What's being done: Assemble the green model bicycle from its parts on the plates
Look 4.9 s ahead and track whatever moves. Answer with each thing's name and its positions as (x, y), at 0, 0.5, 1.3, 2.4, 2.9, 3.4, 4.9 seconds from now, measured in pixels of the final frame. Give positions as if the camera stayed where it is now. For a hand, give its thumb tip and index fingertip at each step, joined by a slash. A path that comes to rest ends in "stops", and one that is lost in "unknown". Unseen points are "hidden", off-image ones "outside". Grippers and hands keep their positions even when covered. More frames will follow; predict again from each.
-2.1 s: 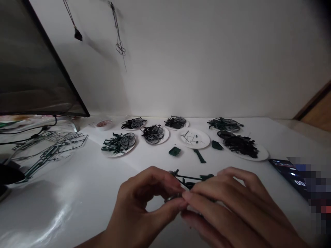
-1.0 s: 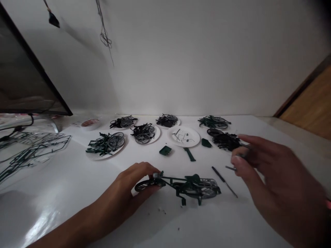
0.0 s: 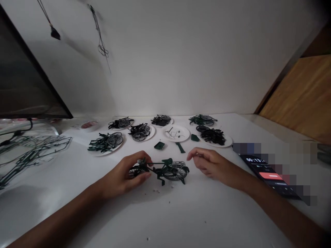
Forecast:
green model bicycle: (159, 170) (163, 169) (183, 167) (187, 163) stops
tiny dark handlebar grip: (180, 136) (180, 136) (180, 136) (180, 136) hidden hidden (173, 210)
left hand: (150, 172)/(151, 166) (152, 167)/(152, 170) (135, 146)/(143, 154) (175, 136)/(178, 136) (177, 135)/(178, 135) (167, 193)/(170, 191) (172, 205)/(173, 209)
right hand: (192, 159)/(188, 162) (175, 180)/(176, 177) (198, 177)/(195, 163) unknown

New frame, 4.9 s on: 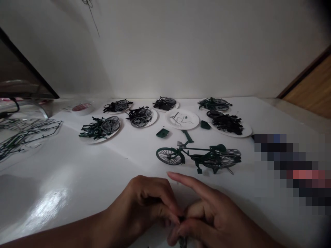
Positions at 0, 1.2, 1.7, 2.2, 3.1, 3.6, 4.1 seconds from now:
green model bicycle: (198, 156) (198, 156) (198, 156) (198, 156) (190, 134) (194, 134) (194, 134)
silver model handlebar: (183, 238) (170, 187) (146, 137) (149, 143) (177, 158) (196, 169) (185, 162)
tiny dark handlebar grip: (182, 219) (187, 181) (152, 133) hidden hidden hidden hidden
tiny dark handlebar grip: (185, 118) (185, 118) hidden hidden hidden (208, 157) (194, 164)
left hand: (183, 217)/(183, 224) (155, 172)/(156, 179) (145, 136)/(142, 140) (145, 143)/(147, 143) (163, 129)/(167, 130) (190, 167)/(198, 166) (180, 157)/(186, 159)
right hand: (174, 216)/(167, 175) (216, 149)/(210, 164) (183, 120)/(183, 117) (223, 123)/(224, 126) (214, 134)/(216, 135) (215, 154)/(216, 158) (198, 165)/(194, 162)

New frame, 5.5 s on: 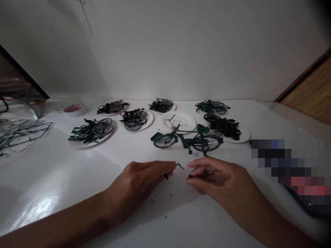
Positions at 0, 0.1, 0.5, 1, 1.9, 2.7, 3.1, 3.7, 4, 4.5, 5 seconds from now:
silver model handlebar: (175, 167) (179, 173) (182, 176) (182, 175) (187, 184) (190, 189) (179, 186) (188, 195) (184, 203) (184, 186) (184, 171)
tiny dark handlebar grip: (167, 176) (169, 185) (169, 191) (168, 187) hidden hidden (170, 188) (198, 216) (192, 227) hidden hidden
tiny dark handlebar grip: (190, 176) (190, 176) (189, 182) (189, 179) (191, 189) (194, 194) hidden hidden hidden hidden hidden
left hand: (166, 178)/(179, 169) (165, 182)/(182, 173) (168, 186)/(181, 182) (169, 183)/(180, 181) (171, 199)/(185, 192) (169, 194)/(186, 196) (175, 195)/(183, 185) (177, 198)/(186, 191) (189, 223)/(191, 185) (182, 195)/(186, 194) (176, 194)/(187, 186)
right hand: (188, 177)/(187, 169) (188, 178)/(183, 167) (187, 184)/(180, 172) (187, 180)/(179, 169) (188, 192)/(178, 191) (189, 203)/(179, 190) (188, 191)/(181, 187) (193, 177)/(181, 174) (192, 184)/(187, 190) (181, 205)/(174, 194) (180, 189)/(178, 155)

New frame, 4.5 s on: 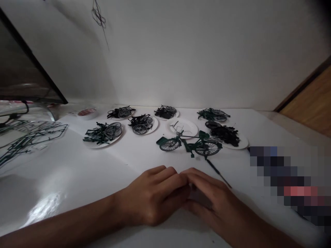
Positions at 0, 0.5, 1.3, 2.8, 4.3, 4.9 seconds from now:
silver model handlebar: (188, 183) (188, 171) hidden (179, 137) (181, 134) (179, 132)
left hand: (186, 190)/(189, 190) (181, 189)/(190, 182) (180, 144)/(178, 142) (181, 148)/(179, 147) stops
right hand: (185, 201)/(179, 190) (184, 188)/(182, 157) unknown

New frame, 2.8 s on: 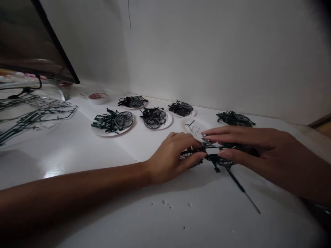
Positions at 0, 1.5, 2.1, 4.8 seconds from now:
right hand: (218, 149)/(207, 136) (227, 143)/(211, 141) (226, 140)/(213, 140) unknown

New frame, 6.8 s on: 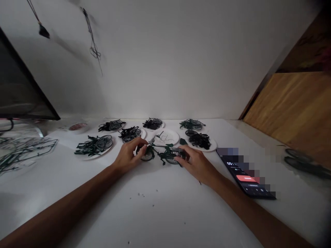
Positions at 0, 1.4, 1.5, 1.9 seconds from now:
left hand: (146, 146)/(146, 147) (141, 146)/(144, 141) (143, 154)/(150, 147) (144, 151)/(147, 148)
right hand: (176, 157)/(176, 153) (188, 159)/(180, 150) (191, 153)/(183, 148) (186, 148)/(183, 148)

